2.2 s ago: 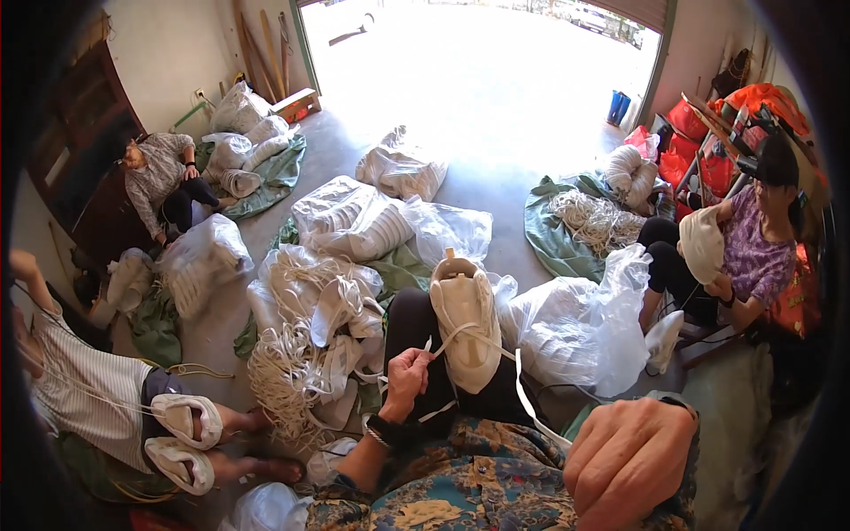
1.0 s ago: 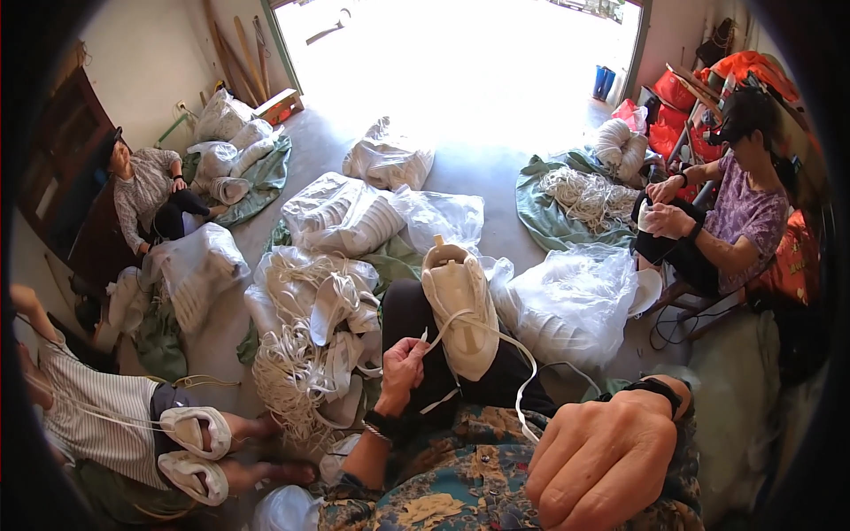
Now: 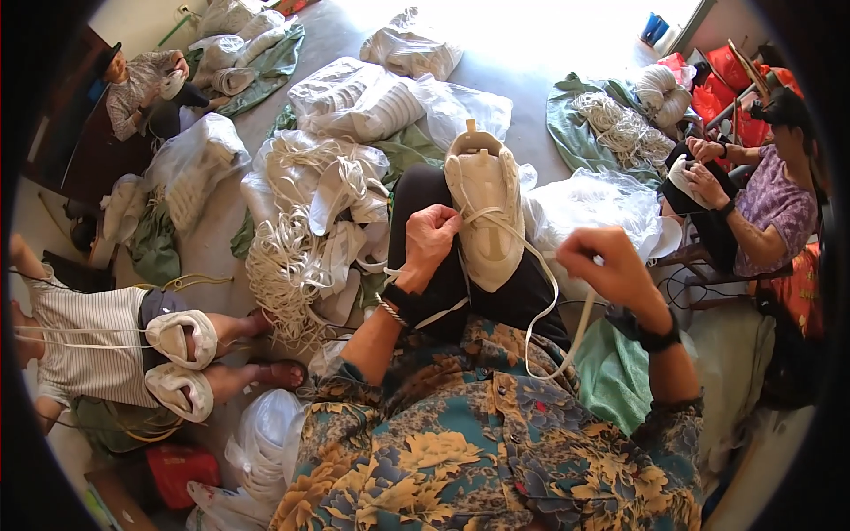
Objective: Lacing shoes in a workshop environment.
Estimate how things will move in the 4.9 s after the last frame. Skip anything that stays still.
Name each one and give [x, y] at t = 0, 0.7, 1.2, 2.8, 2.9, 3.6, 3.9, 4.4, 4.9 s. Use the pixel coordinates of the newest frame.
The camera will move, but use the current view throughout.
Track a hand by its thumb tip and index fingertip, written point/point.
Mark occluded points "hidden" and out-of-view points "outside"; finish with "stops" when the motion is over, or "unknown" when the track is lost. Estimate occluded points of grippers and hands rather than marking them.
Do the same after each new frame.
white shoelace: [501, 223] [491, 219] [485, 217] [489, 214] [463, 223] [495, 207] [497, 213] [432, 210] [486, 205]
left hand: [460, 213]/[458, 219] [459, 220]/[459, 226] [458, 214]/[458, 218] [479, 211]/[476, 204] [528, 270]/[532, 265] [494, 195]/[489, 193] [502, 195]/[500, 195] [345, 187]/[345, 192] [333, 181]/[339, 180]
right hand: [570, 266]/[570, 272] [520, 209]/[522, 217] [515, 203]/[522, 208] [505, 206]/[498, 198] [506, 205]/[499, 199] [517, 208]/[510, 202] [516, 205]/[511, 200] [475, 197]/[468, 187] [690, 106]/[689, 111]

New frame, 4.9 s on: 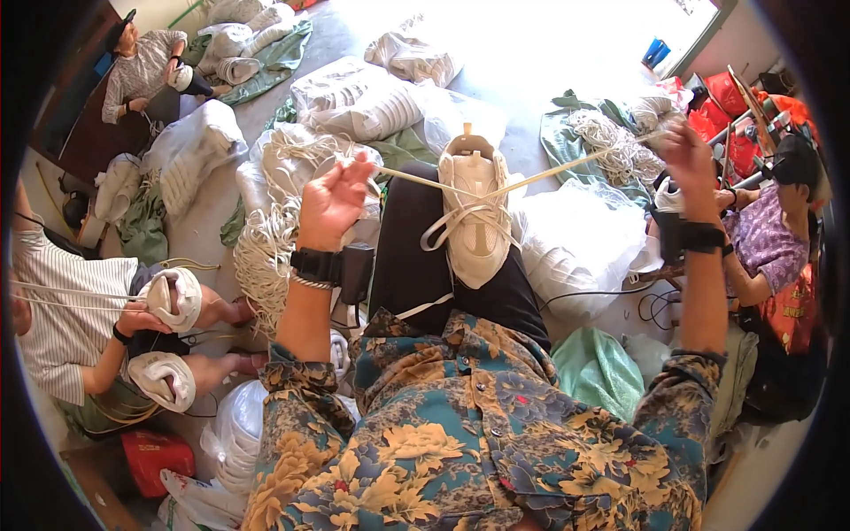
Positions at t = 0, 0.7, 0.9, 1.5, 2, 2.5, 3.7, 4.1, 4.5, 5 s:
white shoelace: [475, 203] [459, 208] [473, 210] [486, 203] [480, 207] [473, 200] [473, 211] stops
left hand: [331, 171]/[336, 170] [327, 234]/[335, 230] [453, 220]/[451, 212] [456, 206]/[457, 203] [469, 202]/[463, 200] [443, 215]/[439, 220] [178, 349]/[178, 353] [361, 197]/[364, 191] [449, 202]/[451, 214] [451, 198]/[446, 203]
right hand: [679, 123]/[677, 127] [498, 217]/[501, 211] [493, 211]/[504, 207] [574, 173]/[579, 178] [497, 209]/[497, 204] [506, 205]/[502, 197] [778, 274]/[778, 266] [770, 320]/[770, 314] [717, 289]/[715, 279] [524, 208]/[520, 206]

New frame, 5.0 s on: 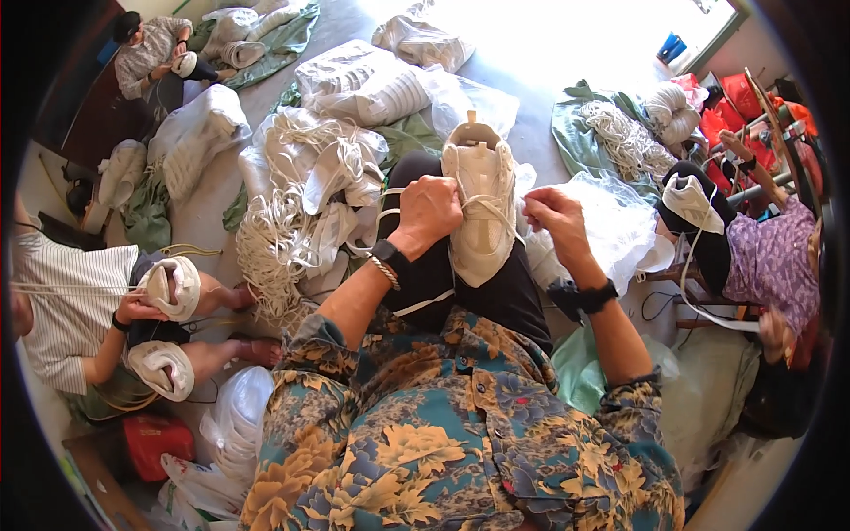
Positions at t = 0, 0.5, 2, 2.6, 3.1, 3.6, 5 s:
white shoelace: [485, 204] [480, 202] [493, 217] [418, 200] [482, 191] [474, 194] [483, 198]
left hand: [455, 190]/[450, 195] [456, 190]/[451, 194] [500, 187]/[499, 191] [363, 176]/[362, 180] [324, 175]/[328, 174] [156, 264]/[159, 259] [463, 197]/[464, 191]
right hand: [532, 203]/[528, 201] [505, 187]/[503, 179] [510, 192]/[510, 186] [457, 198]/[450, 186] [729, 137]/[724, 133] [738, 148]/[735, 146] [500, 193]/[505, 194]

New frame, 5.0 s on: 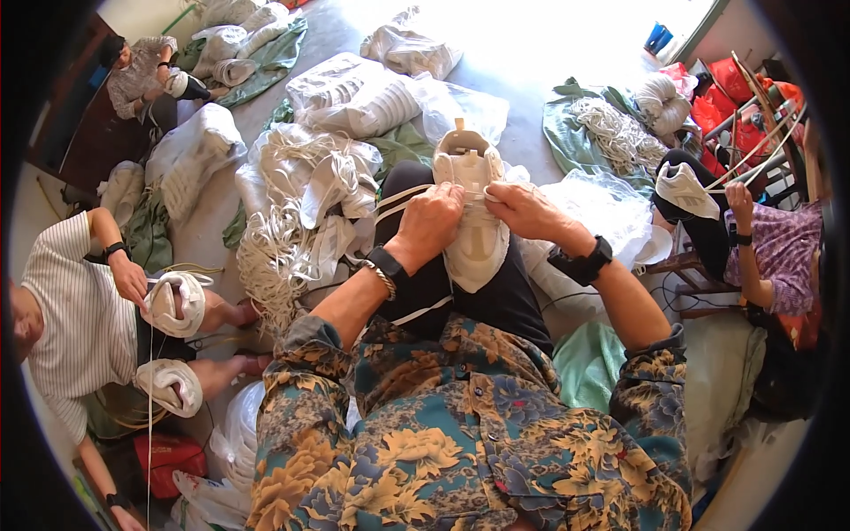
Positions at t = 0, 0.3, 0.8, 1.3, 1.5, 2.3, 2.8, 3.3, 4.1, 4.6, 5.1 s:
left hand: [455, 204]/[456, 198] [453, 208]/[447, 209] [484, 200]/[480, 198] [434, 198]/[428, 205] [405, 195]/[403, 209] [383, 187]/[384, 171] [441, 193]/[444, 199] [441, 194]/[442, 200] [446, 189]/[441, 192] [438, 192]/[440, 188] [441, 189]/[449, 179]
right hand: [491, 198]/[496, 198] [502, 189]/[507, 188] [500, 205]/[500, 200] [501, 202]/[495, 195] [496, 199]/[493, 193] [557, 177]/[543, 166] [769, 262]/[769, 256] [724, 269]/[723, 268] [502, 192]/[500, 189] [492, 185]/[488, 175] [497, 186]/[492, 182]

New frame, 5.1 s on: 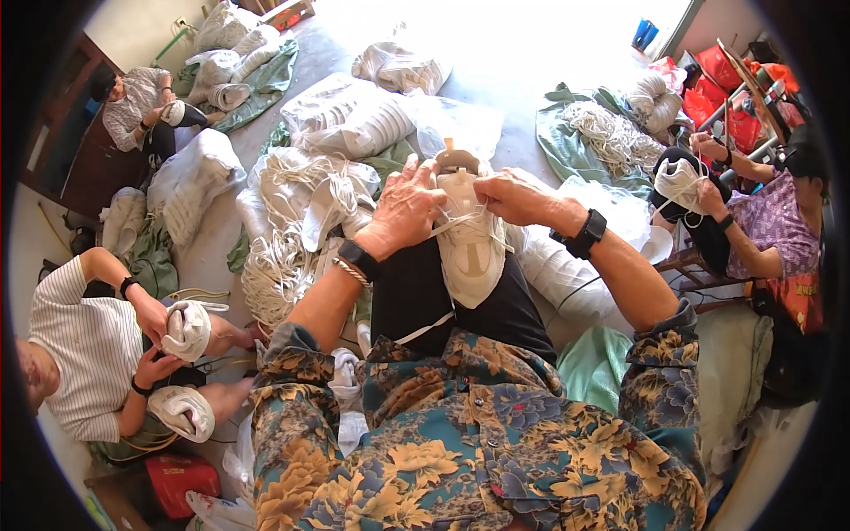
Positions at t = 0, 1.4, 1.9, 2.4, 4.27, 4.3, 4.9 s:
left hand: [436, 208]/[443, 197] [440, 197]/[435, 201] [452, 202]/[444, 202] [452, 205]/[447, 205] [446, 210]/[442, 206] [439, 211]/[435, 208] [445, 257]/[451, 246]
right hand: [491, 200]/[485, 197] [461, 194]/[456, 187] [479, 191]/[477, 186] [480, 200]/[477, 202] [480, 191]/[473, 178] [478, 191]/[471, 180] [378, 278]/[373, 273]

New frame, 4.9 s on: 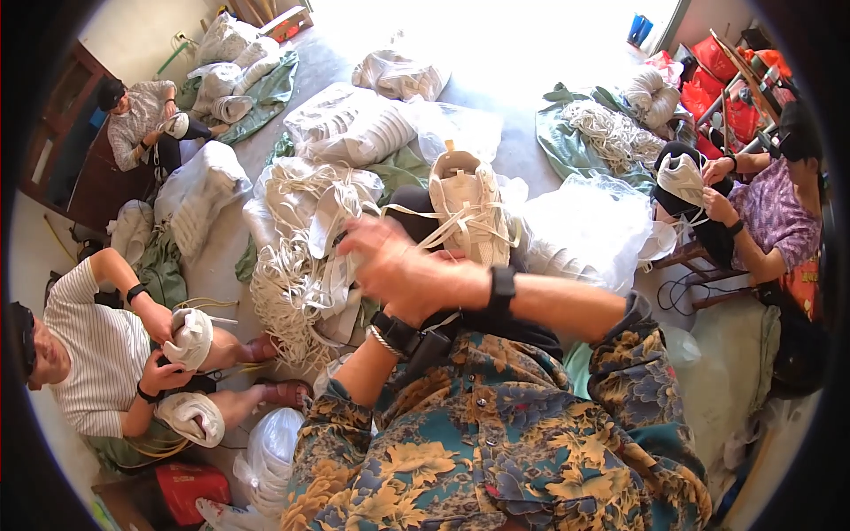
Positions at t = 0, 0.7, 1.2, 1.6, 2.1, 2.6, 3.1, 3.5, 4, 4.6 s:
white shoelace: [458, 219] [472, 224] [473, 227] [475, 225] [476, 225] [478, 225] [474, 225] [463, 220] [467, 220] [474, 210]
left hand: [448, 259]/[454, 248] [451, 204]/[450, 203] [454, 208]/[449, 207] [454, 206]/[451, 203] [459, 206]/[456, 205] [464, 206]/[461, 205] [464, 204]/[464, 203] [434, 199]/[434, 199] [435, 212]/[430, 211] [437, 223]/[429, 226]
right hand: [382, 281]/[378, 276] [467, 192]/[463, 175] [466, 194]/[463, 180] [473, 186]/[473, 182] [483, 199]/[486, 193] [484, 202]/[488, 197] [482, 201]/[487, 202] [498, 192]/[496, 181] [497, 176]/[491, 181] [565, 160]/[561, 155]

